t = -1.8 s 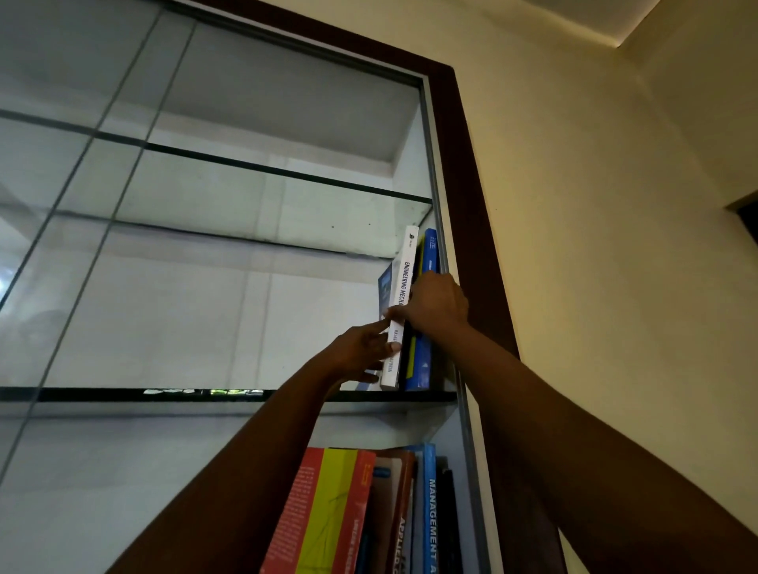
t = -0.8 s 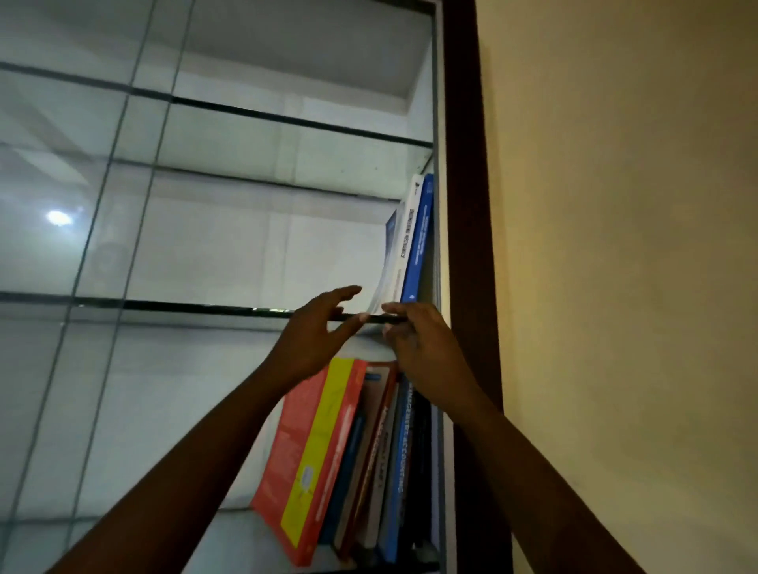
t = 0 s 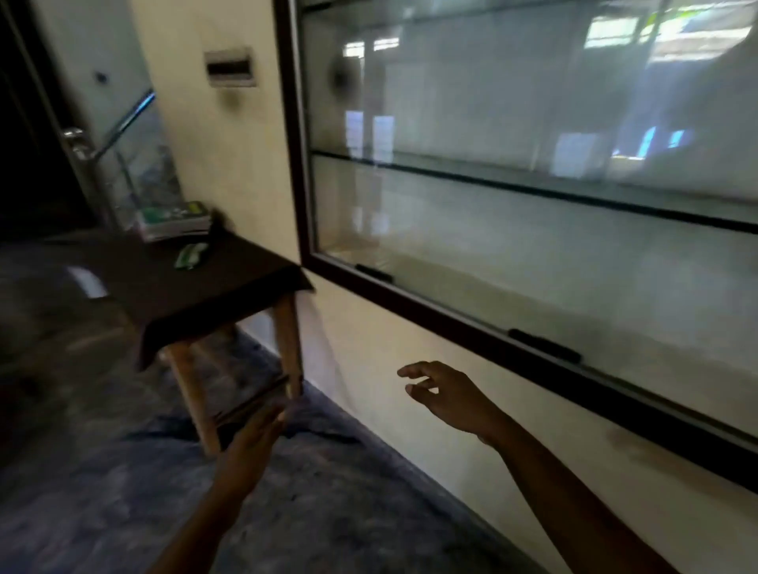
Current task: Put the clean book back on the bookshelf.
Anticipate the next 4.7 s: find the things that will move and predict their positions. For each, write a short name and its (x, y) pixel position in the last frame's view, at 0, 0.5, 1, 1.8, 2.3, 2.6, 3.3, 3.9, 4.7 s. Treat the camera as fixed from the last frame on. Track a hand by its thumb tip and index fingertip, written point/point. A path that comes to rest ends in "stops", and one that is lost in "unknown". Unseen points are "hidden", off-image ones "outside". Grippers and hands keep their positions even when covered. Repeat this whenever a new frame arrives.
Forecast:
green and black Chemistry Lab Manual: (174, 213) (174, 213) (174, 213) (174, 213) (174, 213) (174, 213) (173, 208) (174, 208) (94, 220)
navy and white Discrete Mathematical Structure book: hidden hidden (171, 227) (171, 227) (171, 227) (171, 227) (171, 227) (180, 222) (132, 226)

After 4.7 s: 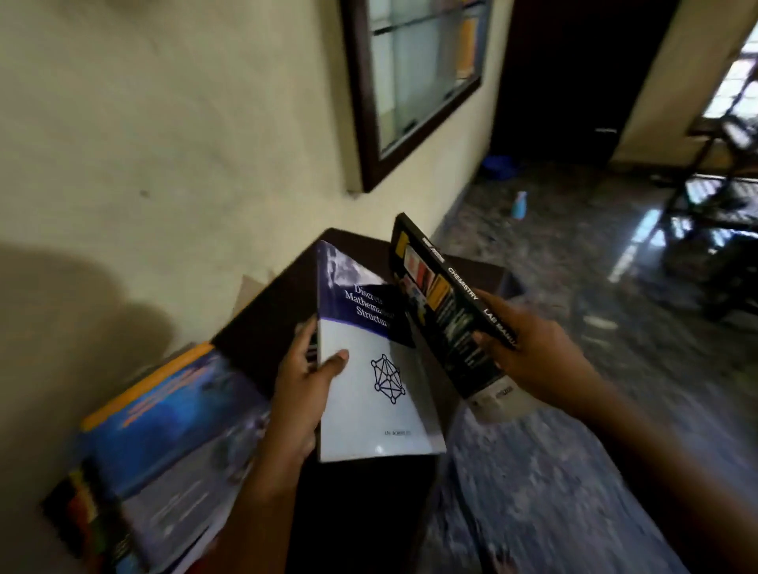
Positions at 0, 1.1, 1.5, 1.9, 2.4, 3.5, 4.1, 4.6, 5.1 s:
green and black Chemistry Lab Manual: (456, 320) (629, 172) (601, 102) (558, 38) outside outside outside outside outside
navy and white Discrete Mathematical Structure book: (370, 355) (556, 180) (546, 107) (518, 54) outside outside outside outside outside
left hand: (365, 350)/(342, 309) (557, 165)/(545, 152) (547, 100)/(534, 88) (517, 51)/(507, 45) outside outside outside outside outside
right hand: (485, 330)/(476, 280) (647, 167)/(646, 154) (613, 101)/(613, 88) (570, 35)/(567, 21) outside outside outside outside outside

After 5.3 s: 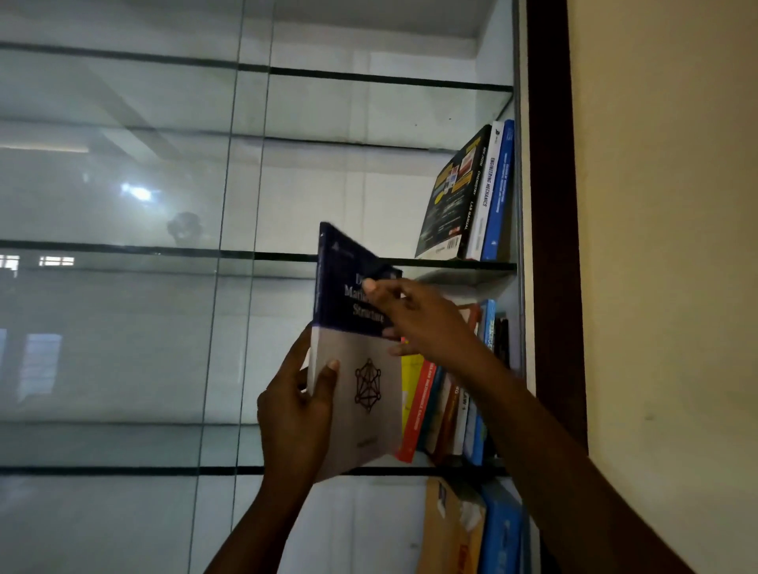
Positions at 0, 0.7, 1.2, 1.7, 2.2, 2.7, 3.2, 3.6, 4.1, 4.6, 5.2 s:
navy and white Discrete Mathematical Structure book: (358, 353) (483, 223) (468, 163) (451, 193) (455, 197) (459, 196) (455, 204) hidden hidden hidden hidden
left hand: (334, 358)/(313, 315) (498, 292)/(467, 224) (475, 195)/(457, 166) (456, 210)/(447, 185) (456, 213)/(453, 192) (449, 200)/(448, 196) (301, 359)/(317, 336) outside unknown
right hand: (362, 283)/(364, 288) (522, 154)/(519, 135) (487, 118)/(488, 108) (448, 184)/(457, 187) (467, 207)/(471, 182) (453, 227)/(466, 196) (366, 364)/(352, 352) outside unknown

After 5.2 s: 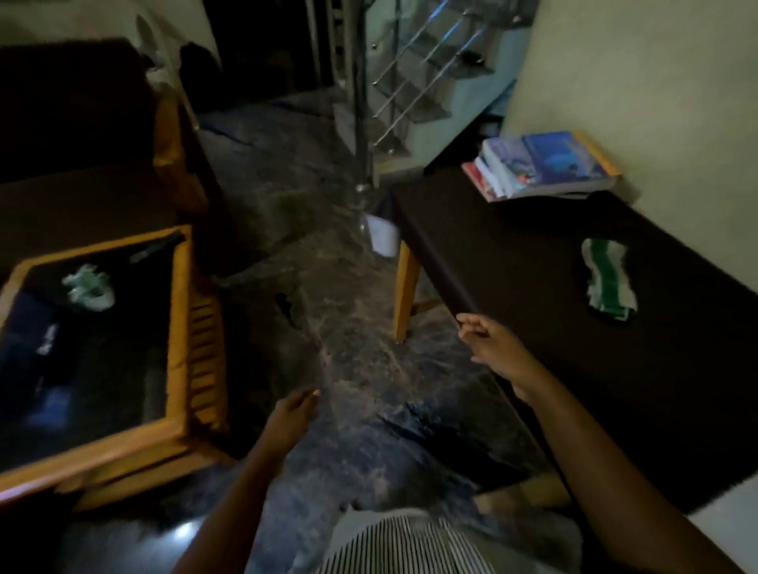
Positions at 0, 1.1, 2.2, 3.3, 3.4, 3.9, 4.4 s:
orange book with blue front cover: (554, 160) (554, 160) (567, 151) outside outside hidden hidden
dark blue Engineering Physics book: hidden hidden (539, 152) outside outside hidden hidden
left hand: (316, 397)/(324, 395) (486, 129)/(493, 128) (534, 148)/(544, 152) outside outside unknown
right hand: (460, 327)/(456, 315) (467, 172)/(497, 168) (537, 148)/(566, 142) outside outside unknown

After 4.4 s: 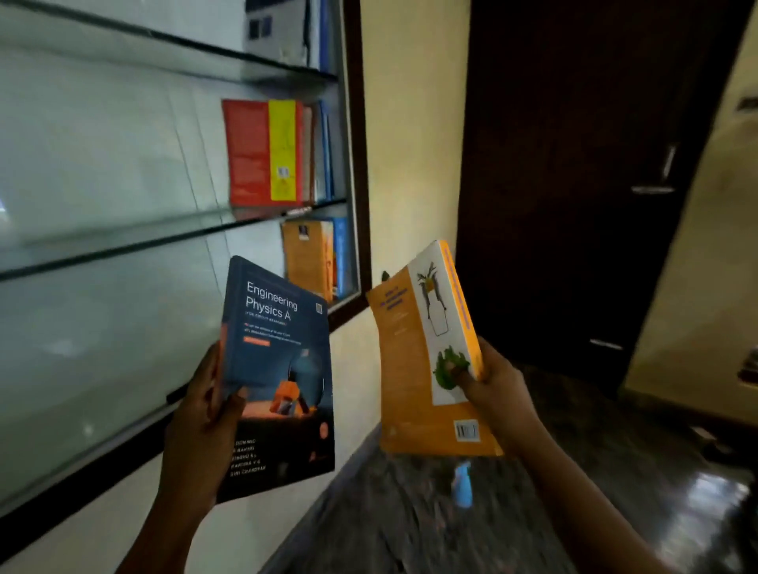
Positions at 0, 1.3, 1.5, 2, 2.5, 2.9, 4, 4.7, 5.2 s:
orange book with blue front cover: (429, 352) outside outside (291, 2) (283, 7) (294, 15) (310, 13) (310, 13) hidden
dark blue Engineering Physics book: (276, 379) (352, 56) (328, 8) outside outside outside (289, 4) (336, 22) hidden
left hand: (244, 393)/(222, 337) (307, 54)/outside outside outside outside outside (297, 10)/outside (301, 152)/(299, 141) (262, 556)/outside
right hand: (449, 364)/(452, 340) (370, 8)/outside outside (290, 11)/outside (288, 5)/outside (293, 13)/outside (307, 37)/(304, 6) (320, 150)/(307, 141) (255, 419)/(234, 429)

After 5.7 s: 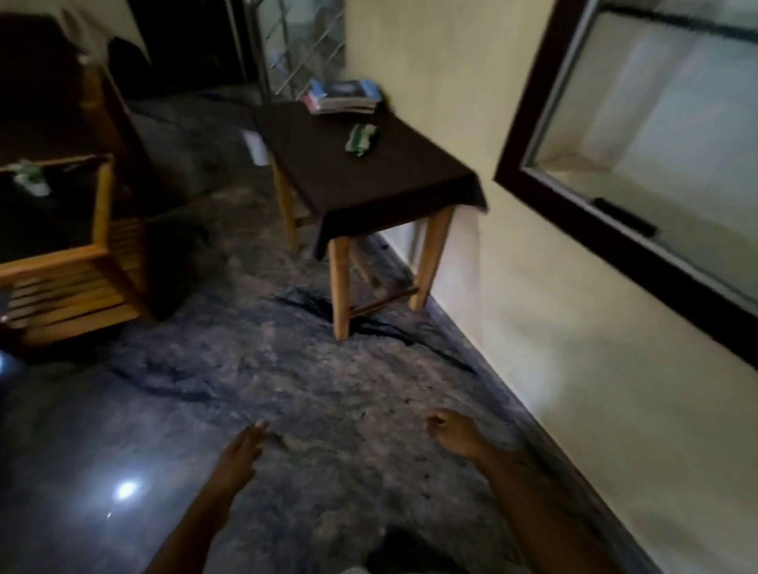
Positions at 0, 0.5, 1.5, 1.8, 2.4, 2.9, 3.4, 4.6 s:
blue and black Engineering Chemistry book: (343, 90) (343, 90) (343, 90) (343, 90) (344, 92) (354, 93) (325, 85) (212, 343)
green System Software book: hidden hidden hidden hidden (332, 87) (336, 84) (319, 63) (328, 267)
left hand: (254, 428)/(264, 424) (175, 310)/(181, 317) (277, 97)/(282, 98) (292, 89)/(296, 92) (325, 81)/(328, 90) (329, 77)/(337, 82) (315, 59)/(321, 55) (333, 248)/(344, 252)
right hand: (424, 421)/(418, 414) (287, 258)/(285, 261) (318, 106)/(322, 114) (329, 83)/(331, 98) (324, 80)/(340, 85) (329, 89)/(345, 88) (312, 69)/(328, 69) (191, 326)/(194, 359)

